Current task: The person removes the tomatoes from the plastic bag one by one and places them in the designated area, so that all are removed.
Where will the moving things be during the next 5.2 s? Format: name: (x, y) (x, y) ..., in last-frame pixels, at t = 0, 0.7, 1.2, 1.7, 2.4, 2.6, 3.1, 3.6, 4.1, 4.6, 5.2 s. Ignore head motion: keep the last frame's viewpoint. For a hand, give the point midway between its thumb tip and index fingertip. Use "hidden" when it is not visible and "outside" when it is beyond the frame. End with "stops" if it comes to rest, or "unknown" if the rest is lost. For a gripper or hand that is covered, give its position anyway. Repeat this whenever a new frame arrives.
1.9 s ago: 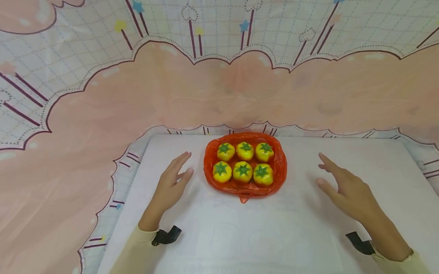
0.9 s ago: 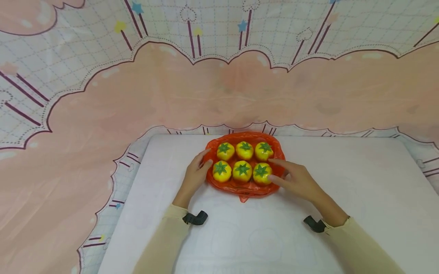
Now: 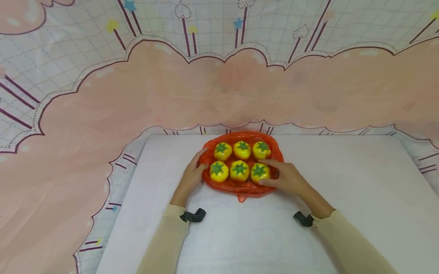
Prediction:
yellow tomato: (260, 173) (256, 173) (264, 170) (279, 162) (293, 153) (295, 151) (300, 146) (299, 146) (293, 148) stops
right hand: (254, 172) (250, 172) (259, 169) (274, 161) (289, 150) (291, 147) (296, 142) (294, 141) (288, 144) stops

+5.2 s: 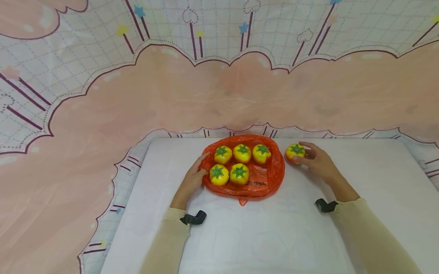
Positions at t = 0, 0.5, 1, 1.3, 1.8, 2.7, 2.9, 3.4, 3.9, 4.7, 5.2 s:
right hand: (290, 150) (292, 148) (293, 143) (289, 141) (272, 143) (260, 148) (260, 148) (258, 150) stops

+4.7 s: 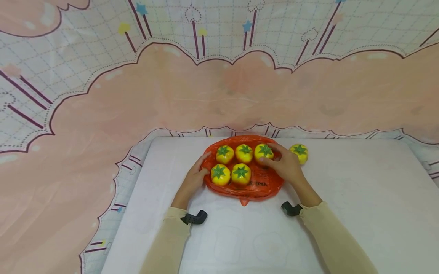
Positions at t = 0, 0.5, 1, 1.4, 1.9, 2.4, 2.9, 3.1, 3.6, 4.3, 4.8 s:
yellow tomato: (263, 153) (263, 153) (266, 154) (274, 152) (280, 151) (287, 147) (292, 145) (294, 145) (302, 144) (315, 144) (321, 146)
right hand: (259, 152) (258, 152) (261, 153) (270, 151) (275, 149) (283, 145) (289, 142) (291, 142) (299, 141) (312, 140) (319, 141)

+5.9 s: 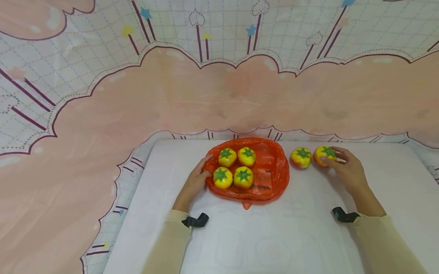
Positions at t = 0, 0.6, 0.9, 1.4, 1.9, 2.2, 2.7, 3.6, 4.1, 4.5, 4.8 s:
right hand: (322, 151) (320, 153) (319, 154) (318, 154) (318, 154) (319, 155) (324, 151) (297, 153) (281, 156) (267, 159) (261, 162)

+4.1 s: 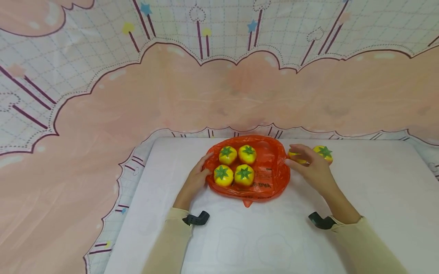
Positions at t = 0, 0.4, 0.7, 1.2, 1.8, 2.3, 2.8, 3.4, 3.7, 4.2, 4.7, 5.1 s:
yellow tomato: (244, 175) (244, 175) (244, 175) (244, 175) (243, 175) (245, 175) (244, 177) (246, 175) (248, 173) (252, 169) (256, 168) (262, 166)
right hand: (282, 153) (268, 156) (262, 159) (252, 165) (242, 169) (240, 170) (239, 172) (241, 170) (243, 169) (248, 164) (250, 161) (256, 161)

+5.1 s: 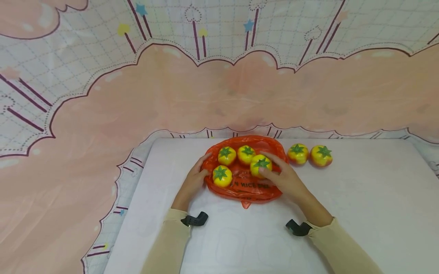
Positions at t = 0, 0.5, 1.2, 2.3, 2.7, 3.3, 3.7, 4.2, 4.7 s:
yellow tomato: (261, 166) (268, 164) (288, 160) (320, 157) (334, 155) (348, 155) (347, 156) (345, 157) (342, 158)
right hand: (255, 161) (262, 161) (281, 157) (313, 153) (329, 150) (344, 149) (344, 151) (342, 152) (339, 153)

